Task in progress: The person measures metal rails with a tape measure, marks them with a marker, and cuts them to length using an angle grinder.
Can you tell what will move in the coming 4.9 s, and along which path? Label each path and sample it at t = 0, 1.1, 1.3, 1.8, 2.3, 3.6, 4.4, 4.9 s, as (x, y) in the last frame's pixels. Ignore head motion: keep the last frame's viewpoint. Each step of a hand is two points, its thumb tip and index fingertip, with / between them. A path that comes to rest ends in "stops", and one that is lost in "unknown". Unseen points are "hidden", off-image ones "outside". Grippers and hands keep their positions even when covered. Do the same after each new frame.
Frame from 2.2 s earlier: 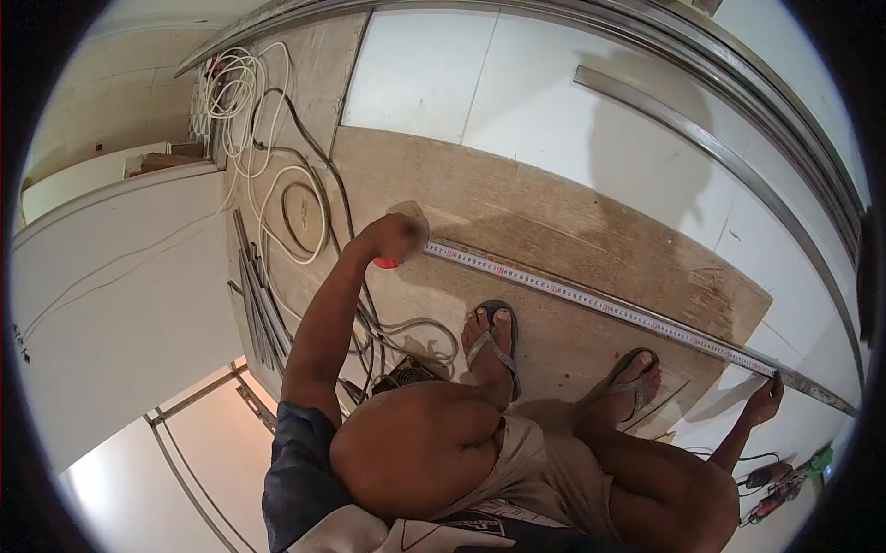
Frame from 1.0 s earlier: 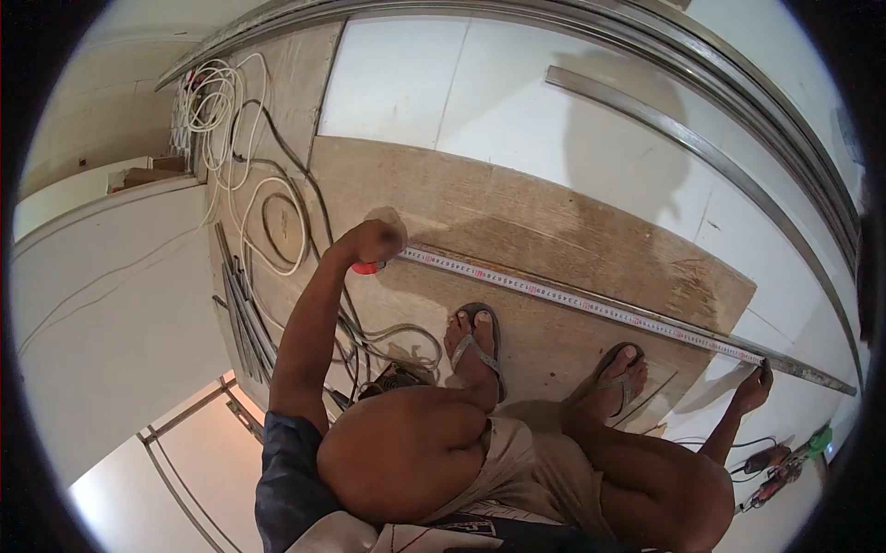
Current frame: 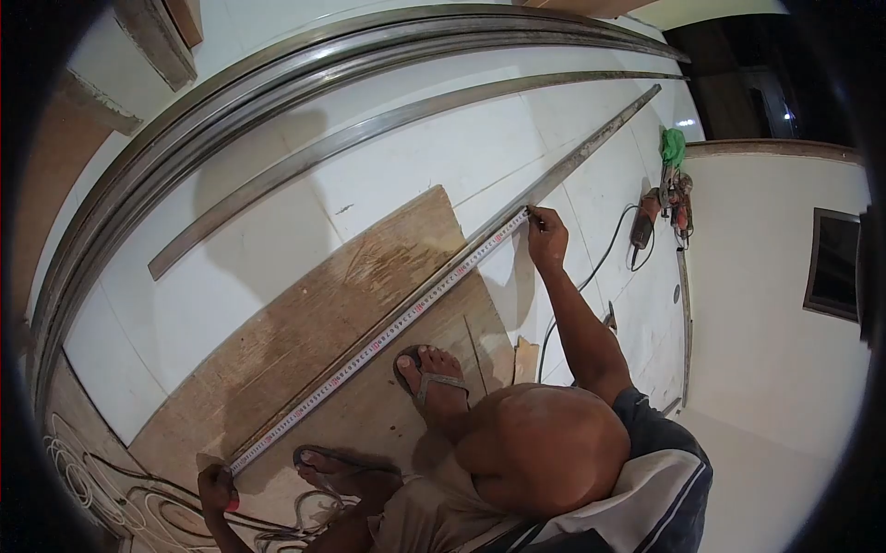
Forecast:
red tape measure: (230, 498) (250, 512) (311, 443) (443, 315) (561, 308) (539, 327) stops
red and black angle grinder: (645, 220) (645, 220) (645, 220) (645, 220) (645, 220) (578, 250) (504, 340) (475, 337)
long square metal rail: (471, 245) (471, 245) (471, 245) (471, 245) (426, 239) (414, 266) stops
left hand: (224, 469)/(228, 478) (260, 482)/(257, 482) (334, 442)/(319, 396) (421, 365)/(393, 312) (296, 399)/(283, 380) (540, 319)/(522, 291) (510, 360)/(480, 325) (472, 369)/(447, 339)
right hand: (532, 220)/(531, 209) (519, 229)/(522, 218) (412, 330)/(411, 313) (433, 336)/(436, 292) (554, 299)/(576, 276) (583, 301)/(567, 282) (458, 303)/(452, 295) (573, 314)/(576, 298)

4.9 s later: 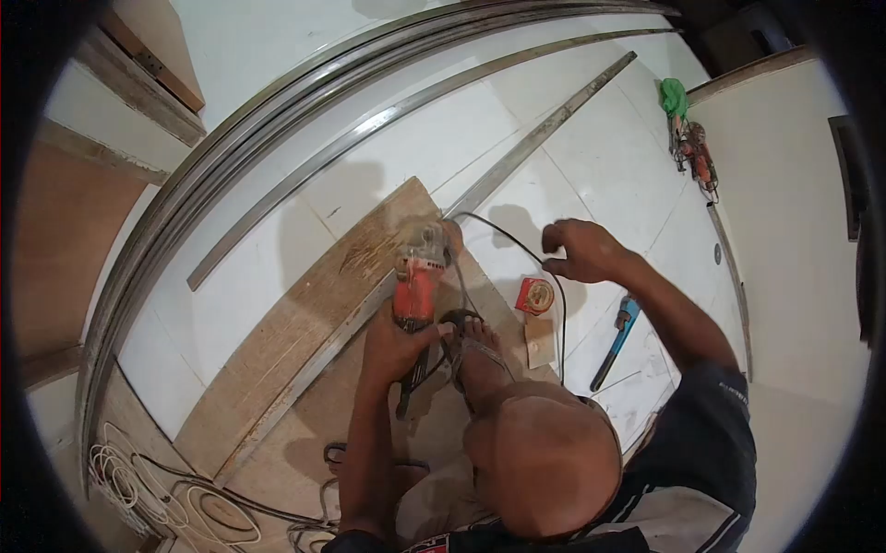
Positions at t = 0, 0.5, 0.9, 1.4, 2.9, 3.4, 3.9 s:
red and black angle grinder: (415, 288) (311, 257) (327, 283) (422, 230) (489, 234) (472, 283) (456, 285)
long square metal rail: (454, 216) (454, 216) (454, 216) (454, 216) (454, 216) (393, 272) (387, 282)
left hand: (438, 330)/(419, 305) (357, 299)/(306, 273) (363, 299)/(366, 274) (443, 284)/(430, 245) (511, 286)/(495, 289) (379, 310)/(357, 297) (381, 314)/(359, 300)
right hand: (550, 268)/(552, 251) (478, 277)/(477, 273) (600, 432)/(593, 404) (425, 297)/(420, 259) (504, 225)/(491, 230) (482, 306)/(476, 293) (461, 305)/(458, 288)

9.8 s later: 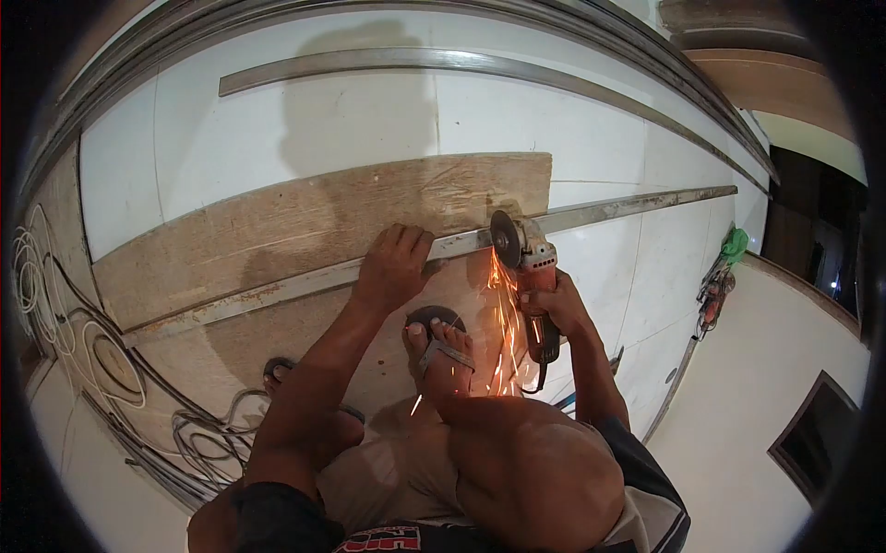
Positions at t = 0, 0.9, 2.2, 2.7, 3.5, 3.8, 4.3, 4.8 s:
red and black angle grinder: (537, 279) (535, 280) (539, 291) (538, 292) (538, 288) (537, 287) (538, 286) (550, 315)
long square metal rail: (465, 242) (464, 243) (468, 249) (467, 250) (467, 251) (466, 253) (465, 256) (475, 272)
left hand: (440, 266)/(427, 239) (441, 265)/(427, 239) (453, 275)/(436, 248) (452, 275)/(435, 248) (451, 277)/(435, 248) (448, 278)/(432, 252) (450, 278)/(432, 254) (443, 282)/(433, 269)
right hand: (522, 300)/(522, 280) (522, 294)/(522, 275) (519, 309)/(523, 290) (522, 312)/(523, 292) (522, 307)/(523, 287) (523, 304)/(526, 288) (525, 306)/(525, 290) (536, 336)/(539, 313)

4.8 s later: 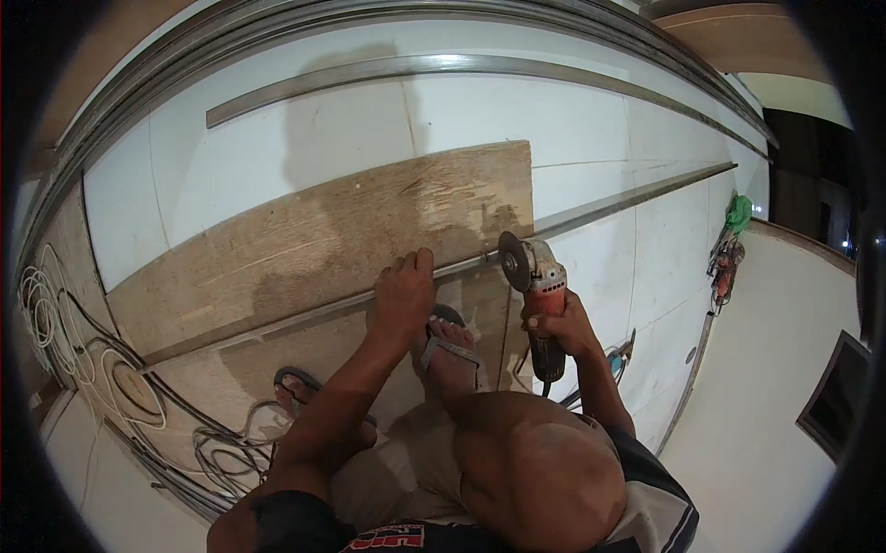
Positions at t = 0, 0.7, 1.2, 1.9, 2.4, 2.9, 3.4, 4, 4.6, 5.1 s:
red and black angle grinder: (544, 300) (531, 312) (532, 311) (528, 307) (553, 310) (599, 305) (617, 298) (605, 296) stops
long square metal rail: (464, 265) (461, 269) (459, 269) (457, 269) (615, 205) (640, 201) (638, 199) (430, 207) stops
shorter square metal rail piece: hidden hidden hidden hidden (342, 325) (341, 323) (341, 323) (341, 323) (331, 262) (369, 234)
left hand: (432, 278)/(420, 265) (447, 293)/(433, 268) (449, 292)/(430, 268) (449, 292)/(429, 269) (453, 304)/(437, 282) (524, 258)/(515, 241) (541, 239)/(542, 225) (287, 313)/(288, 291) (380, 270)/(384, 236) (432, 241)/(428, 215)
right hand: (531, 322)/(534, 300) (520, 336)/(523, 307) (515, 331)/(518, 302) (516, 329)/(516, 303) (544, 328)/(539, 304) (600, 310)/(592, 290) (622, 303)/(607, 288) (611, 302)/(596, 281) stops

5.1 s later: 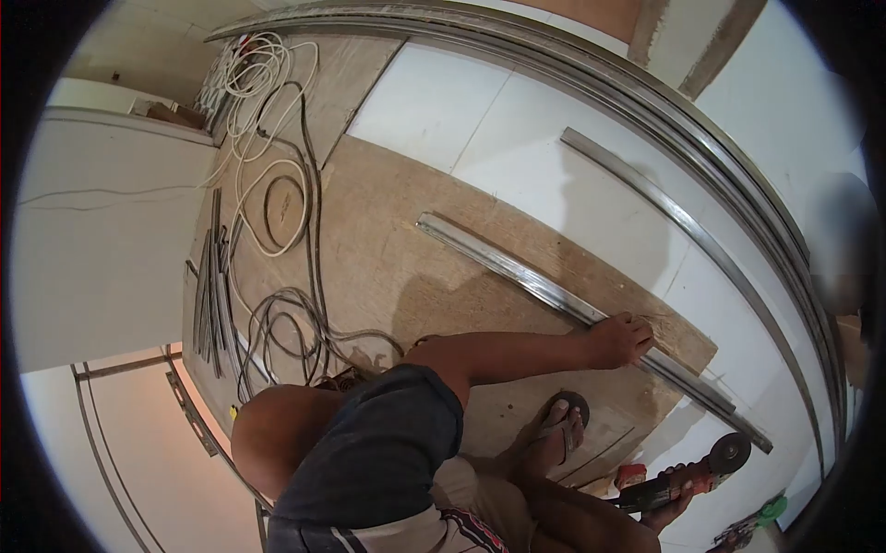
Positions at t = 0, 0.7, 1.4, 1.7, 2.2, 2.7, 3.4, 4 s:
red and black angle grinder: (688, 478) (688, 468) (688, 461) (688, 459) (684, 458) (685, 454) (683, 462) (677, 468)
shorter square metal rail piece: (588, 315) (562, 304) (558, 299) (562, 298) (561, 297) (559, 297) (562, 305) (582, 324)
left hand: (633, 359)/(647, 341) (606, 349)/(613, 333) (597, 351)/(603, 332) (596, 355)/(603, 331) (599, 355)/(603, 333) (600, 353)/(605, 332) (593, 343)/(604, 329) (533, 310)/(550, 289)
right hand: (690, 482)/(690, 464) (685, 476)/(687, 464) (696, 456)/(682, 451) (702, 449)/(687, 443) (701, 452)/(684, 445) (700, 456)/(684, 448) (680, 463)/(679, 461) (672, 469)/(672, 458)

